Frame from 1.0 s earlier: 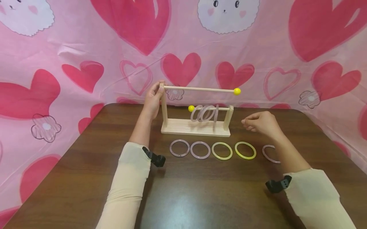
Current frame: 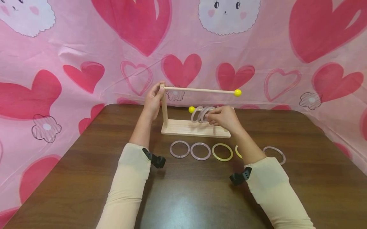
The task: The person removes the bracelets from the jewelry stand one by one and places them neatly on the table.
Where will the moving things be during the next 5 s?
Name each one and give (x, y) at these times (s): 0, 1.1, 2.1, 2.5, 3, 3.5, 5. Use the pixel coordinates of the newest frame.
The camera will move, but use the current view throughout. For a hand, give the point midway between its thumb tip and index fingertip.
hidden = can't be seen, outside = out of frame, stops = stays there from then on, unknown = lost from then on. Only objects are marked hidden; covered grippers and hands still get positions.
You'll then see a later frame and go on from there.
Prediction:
translucent pale purple bracelet: (198, 114) (197, 114) (194, 115) (192, 113) (190, 112) (190, 113) (187, 140)
right hand: (207, 116) (193, 116) (195, 115) (195, 114) (196, 113) (198, 115) (194, 135)

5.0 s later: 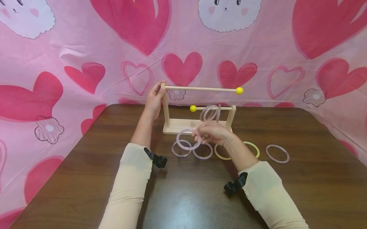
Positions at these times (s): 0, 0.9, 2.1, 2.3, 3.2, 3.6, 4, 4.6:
translucent pale purple bracelet: (188, 139) (185, 159) (179, 175) stops
right hand: (195, 135) (189, 150) (183, 169) (183, 168) (184, 160) (186, 153) (187, 148) (193, 131)

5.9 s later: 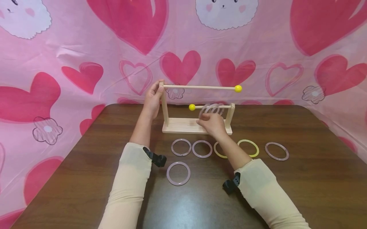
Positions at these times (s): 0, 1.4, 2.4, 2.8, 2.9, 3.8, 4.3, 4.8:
translucent mauve bracelet: (206, 113) (203, 113) (196, 110) (195, 109) (194, 109) (193, 114) (193, 122) (194, 134)
right hand: (199, 118) (204, 115) (202, 112) (202, 112) (202, 112) (202, 117) (201, 124) (202, 133)

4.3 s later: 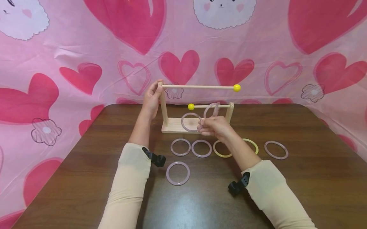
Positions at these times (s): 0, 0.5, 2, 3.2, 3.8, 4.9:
translucent mauve bracelet: (192, 122) (193, 133) (205, 170) stops
right hand: (200, 124) (201, 133) (210, 163) (211, 162) (209, 158) (204, 127)

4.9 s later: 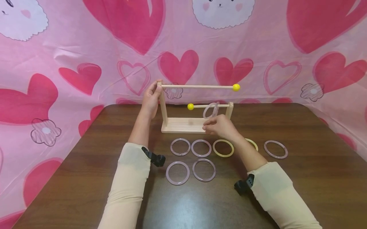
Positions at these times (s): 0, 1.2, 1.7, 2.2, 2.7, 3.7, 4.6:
translucent light pink bracelet: (210, 111) (211, 110) (211, 110) (210, 110) (208, 110) (204, 109) (200, 108)
right hand: (204, 127) (205, 114) (205, 112) (210, 112) (209, 112) (207, 112) (204, 112)

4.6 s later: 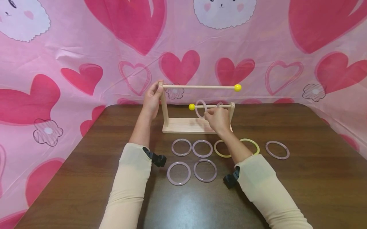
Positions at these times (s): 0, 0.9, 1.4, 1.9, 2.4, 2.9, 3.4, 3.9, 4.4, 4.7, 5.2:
translucent light pink bracelet: (201, 109) (196, 109) (194, 109) (192, 111) (193, 114) (193, 115) (195, 119) (197, 127) (201, 136) (205, 142) (210, 149)
right hand: (205, 112) (202, 113) (200, 113) (199, 115) (201, 117) (202, 117) (204, 120) (206, 127) (209, 135) (213, 142) (218, 147)

